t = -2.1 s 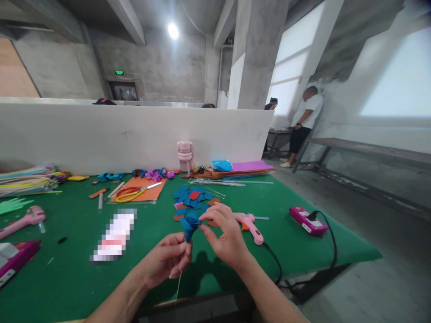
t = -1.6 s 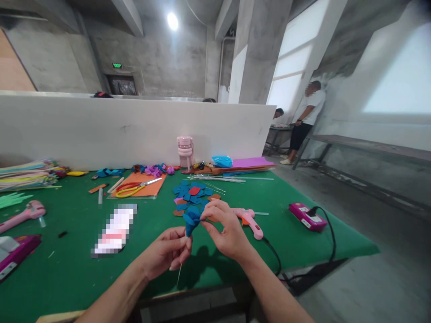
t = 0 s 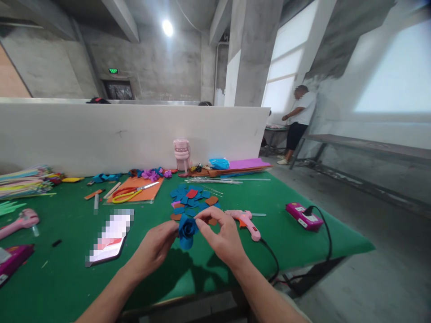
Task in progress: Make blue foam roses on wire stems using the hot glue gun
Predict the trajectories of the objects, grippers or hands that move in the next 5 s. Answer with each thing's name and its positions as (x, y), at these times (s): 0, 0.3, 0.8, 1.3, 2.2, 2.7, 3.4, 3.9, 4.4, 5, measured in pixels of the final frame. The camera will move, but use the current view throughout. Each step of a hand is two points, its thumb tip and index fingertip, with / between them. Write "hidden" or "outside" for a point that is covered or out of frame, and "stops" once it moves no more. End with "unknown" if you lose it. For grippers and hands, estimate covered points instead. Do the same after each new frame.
blue foam rose on wire stem: (187, 230) (189, 231) (190, 235) (185, 238) (189, 240) (190, 239) (189, 236) (176, 216) (184, 213) (185, 214)
left hand: (178, 237)/(188, 236) (180, 238)/(188, 239) (181, 241)/(189, 241) (180, 241)/(190, 244) (182, 244)/(186, 254) (182, 245)/(185, 254) (182, 244)/(190, 252) (183, 230)/(189, 239) (191, 228)/(192, 237) (192, 228)/(192, 239)
right hand: (199, 220)/(196, 223) (200, 222)/(197, 227) (198, 226)/(198, 230) (197, 223)/(199, 228) (195, 224)/(197, 231) (196, 220)/(196, 227) (199, 218)/(198, 225) (192, 222)/(189, 226) (185, 228)/(187, 227) (185, 229)/(185, 227)

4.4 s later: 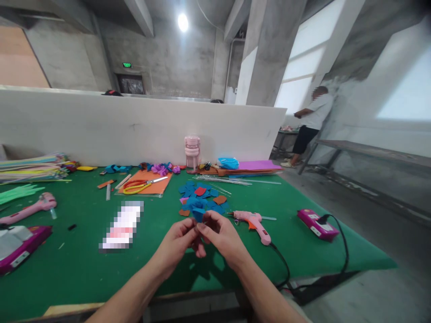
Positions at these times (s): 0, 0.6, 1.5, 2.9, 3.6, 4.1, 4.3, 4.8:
left hand: (205, 225)/(204, 234) (205, 224)/(204, 235) (207, 227)/(210, 234) (206, 228)/(205, 232) (182, 220)/(190, 215) (190, 219)/(193, 220) (189, 218)/(192, 219) (190, 222)/(193, 217)
right hand: (198, 224)/(199, 224) (198, 225)/(197, 223) (200, 222)/(201, 221) (200, 220)/(201, 224) (208, 214)/(203, 221) (202, 222)/(199, 226) stops

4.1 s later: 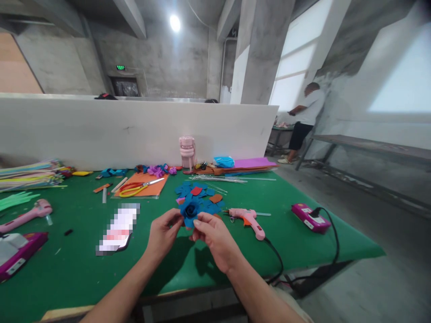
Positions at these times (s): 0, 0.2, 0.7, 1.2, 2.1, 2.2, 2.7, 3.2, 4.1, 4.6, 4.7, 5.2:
right hand: (194, 220)/(191, 225) (195, 221)/(191, 225) (196, 222)/(197, 226) (199, 217)/(201, 224) (202, 222)/(195, 219) (201, 222)/(195, 220) (200, 223)/(194, 220) (197, 223)/(193, 220) (198, 230)/(191, 223) (199, 226)/(194, 220) stops

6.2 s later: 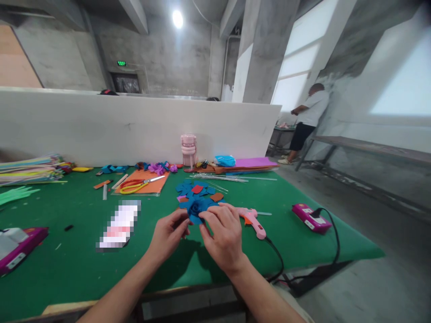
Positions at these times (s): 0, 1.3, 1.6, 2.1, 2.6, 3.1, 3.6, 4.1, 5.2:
blue foam rose on wire stem: (196, 210) (194, 209) (192, 206) (167, 192) (182, 201) (156, 183) (154, 181) (154, 179) (168, 186)
left hand: (190, 220)/(193, 221) (192, 220)/(194, 221) (187, 218)/(189, 219) (178, 206)/(180, 206) (188, 213)/(192, 217) (165, 198)/(169, 200) (162, 200)/(169, 202) (160, 200)/(167, 201) (173, 204)/(178, 208)
right hand: (202, 221)/(198, 217) (205, 218)/(200, 214) (203, 222)/(202, 219) (202, 212)/(201, 217) (202, 212)/(201, 214) (227, 192)/(225, 195) (202, 184)/(202, 188) (206, 181)/(208, 179) (209, 190)/(209, 187)

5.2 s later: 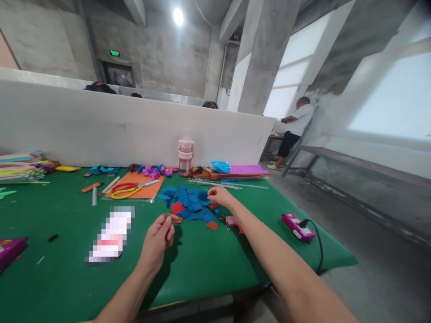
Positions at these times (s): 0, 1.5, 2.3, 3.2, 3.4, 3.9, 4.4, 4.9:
blue foam rose on wire stem: (168, 196) (164, 195) (168, 197) (172, 202) (183, 207) (189, 210) (195, 214) (196, 216)
blue foam petal: hidden hidden hidden (193, 239) (195, 247) (194, 255) (194, 257) (190, 258)
pink hot glue gun: (234, 222) (234, 222) (234, 222) (234, 222) (234, 222) (234, 222) (250, 229) (236, 251)
left hand: (174, 217)/(177, 220) (171, 215)/(176, 219) (172, 217)/(177, 221) (188, 228)/(188, 227) (194, 236)/(192, 237) (196, 242)/(192, 246) (195, 246)/(192, 249) (188, 249)/(193, 246)

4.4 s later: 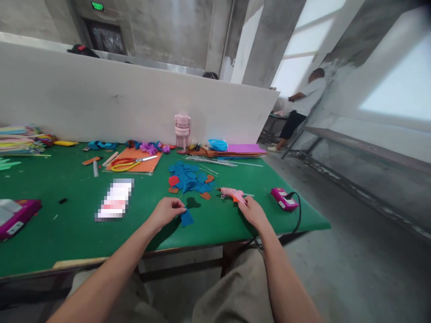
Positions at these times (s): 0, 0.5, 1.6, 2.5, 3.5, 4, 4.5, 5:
pink hot glue gun: (236, 196) (219, 206) (209, 214) (198, 213) stops
left hand: (188, 210)/(185, 212) (182, 212)/(186, 211) stops
right hand: (239, 203)/(241, 204) (228, 211)/(226, 214) (215, 222)/(215, 227) (206, 223)/(206, 226) stops

